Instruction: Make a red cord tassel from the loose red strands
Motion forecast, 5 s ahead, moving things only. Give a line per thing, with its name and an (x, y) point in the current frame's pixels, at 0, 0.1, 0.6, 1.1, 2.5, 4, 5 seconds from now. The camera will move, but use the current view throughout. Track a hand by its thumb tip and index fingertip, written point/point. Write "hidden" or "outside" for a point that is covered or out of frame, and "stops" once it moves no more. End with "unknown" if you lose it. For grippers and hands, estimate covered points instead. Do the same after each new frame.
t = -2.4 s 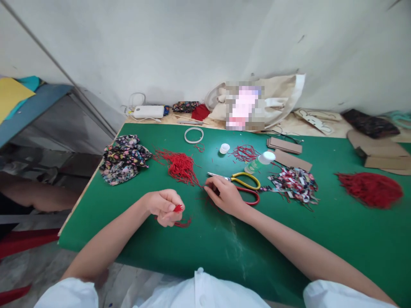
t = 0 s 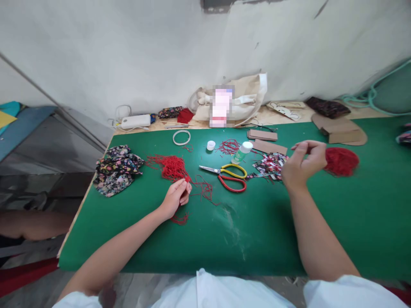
red cord tassel bundle: (184, 190) (184, 190) (185, 189) (183, 190) (183, 190) (184, 190) (191, 198)
left hand: (189, 181)/(186, 190) (189, 181)/(187, 190) (190, 181)/(188, 191) (188, 179)/(185, 188) (189, 179)/(186, 189) (189, 180)/(186, 189) (195, 188)/(194, 200)
right hand: (304, 145)/(295, 147) (287, 152)/(278, 153) (201, 178)/(198, 173) (203, 171)/(204, 175) (277, 147)/(285, 148) (232, 162)/(233, 167) (200, 192)/(202, 194)

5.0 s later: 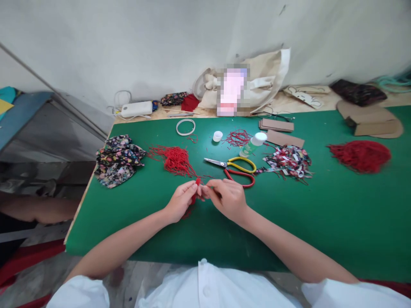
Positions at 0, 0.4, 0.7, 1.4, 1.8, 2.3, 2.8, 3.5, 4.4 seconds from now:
red cord tassel bundle: (195, 193) (191, 191) (193, 194) (193, 191) (193, 189) (197, 193) (200, 192) (197, 193) (188, 167)
left hand: (199, 183)/(198, 194) (195, 177)/(194, 188) (197, 179)/(194, 191) (199, 182)/(195, 193) (198, 180)/(196, 190) (202, 186)/(200, 198) (203, 190)/(200, 203) (202, 188)/(195, 202) (194, 146)/(190, 162)
right hand: (205, 187)/(206, 189) (199, 195)/(200, 197) (204, 188)/(202, 184) (203, 185)/(204, 189) (202, 194)/(202, 198) (204, 188)/(205, 193) (204, 190)/(206, 194) (182, 155)/(184, 155) (201, 124)/(209, 128)

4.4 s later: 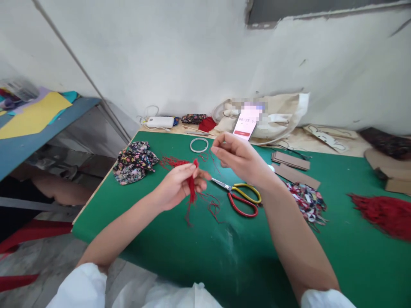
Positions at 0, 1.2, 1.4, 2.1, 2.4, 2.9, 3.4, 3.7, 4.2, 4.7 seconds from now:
red cord tassel bundle: (192, 181) (190, 161) (191, 160) (188, 157) (188, 157) (200, 154) (209, 162) stops
single red cord strand: (213, 157) (201, 169) (203, 167) (208, 161) (209, 160) hidden hidden hidden hidden hidden
left hand: (201, 164)/(194, 177) (202, 150)/(191, 166) (202, 151)/(191, 167) (199, 148)/(187, 163) (201, 146)/(190, 162) (206, 154)/(201, 174) (213, 164)/(203, 180) (212, 161)/(202, 177) (214, 166)/(207, 183) (213, 166)/(202, 181)
right hand: (210, 147)/(216, 152) (207, 174)/(207, 159) (201, 169)/(199, 170) (218, 153)/(231, 170) (226, 150)/(234, 165) (203, 190)/(218, 196) (205, 181)/(218, 186) (211, 179)/(215, 185) (216, 168)/(216, 173) (214, 166)/(217, 168)

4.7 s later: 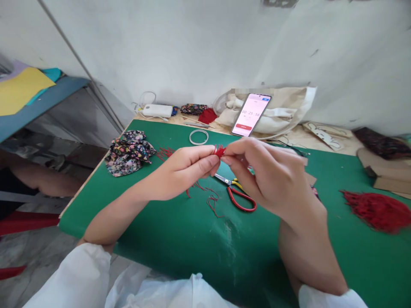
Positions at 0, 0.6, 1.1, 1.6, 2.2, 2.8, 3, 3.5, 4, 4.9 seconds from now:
red cord tassel bundle: (219, 153) (203, 139) (203, 139) (202, 138) (206, 139) (206, 139) (200, 135) (203, 139) (205, 139) (202, 133)
single red cord strand: hidden hidden hidden hidden (225, 165) (217, 160) (215, 160) (232, 156) (235, 161) hidden
left hand: (226, 158)/(210, 175) (210, 141)/(195, 163) (210, 141)/(198, 163) (207, 139)/(196, 162) (213, 141)/(205, 162) (214, 138)/(196, 158) (212, 135)/(190, 156) (207, 140)/(192, 161) (207, 140)/(191, 161) (205, 136)/(207, 148)
right hand: (226, 158)/(228, 161) (192, 159)/(191, 157) (192, 162)/(193, 161) (198, 155)/(197, 156) (235, 140)/(243, 145) (228, 157)/(222, 157) (230, 170)/(232, 173) (262, 144)/(271, 169) (268, 155)/(276, 177) (235, 180)/(253, 185)

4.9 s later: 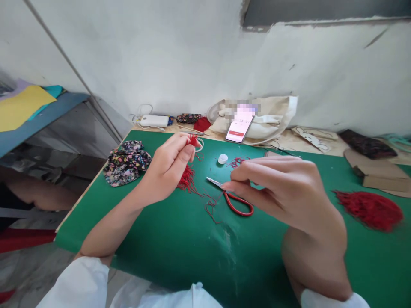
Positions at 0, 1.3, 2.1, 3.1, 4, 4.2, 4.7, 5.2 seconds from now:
red cord tassel bundle: (193, 142) (217, 166) (216, 166) (214, 164) (214, 165) (213, 164) (220, 177) (220, 176)
left hand: (196, 145)/(199, 155) (219, 170)/(212, 188) (218, 170)/(210, 190) (217, 171)/(211, 189) (217, 170)/(210, 189) (216, 168)/(206, 187) (224, 178)/(206, 196) (223, 176)/(207, 194)
right hand: (224, 184)/(241, 188) (218, 172)/(228, 176) (216, 175)/(224, 169) (219, 168)/(226, 177) (220, 165)/(227, 172) (219, 163)/(224, 169) (211, 180)/(219, 174) (210, 186)/(223, 181)

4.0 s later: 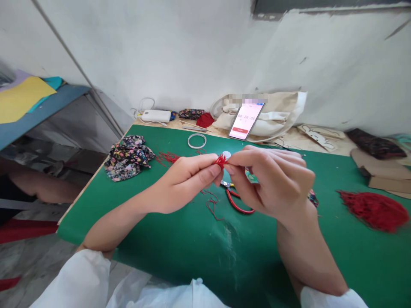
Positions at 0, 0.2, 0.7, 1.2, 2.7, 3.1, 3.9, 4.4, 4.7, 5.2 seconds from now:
red cord tassel bundle: (220, 162) (219, 161) (226, 174) (226, 174) (215, 159) (196, 144) (201, 144) (209, 151) stops
left hand: (223, 167)/(215, 186) (222, 165)/(211, 184) (230, 175)/(210, 193) (230, 173)/(211, 192) (214, 160)/(204, 173) (196, 146)/(194, 167) (201, 146)/(199, 164) (214, 156)/(202, 169) (214, 155)/(198, 168) (213, 155)/(198, 169)
right hand: (226, 161)/(233, 169) (225, 160)/(230, 167) (216, 177)/(224, 171) (216, 183)/(228, 179) (222, 152)/(223, 165) (193, 175)/(196, 172) (205, 150)/(208, 155) (215, 157)/(222, 168) (219, 155)/(230, 167) (224, 151)/(238, 164)

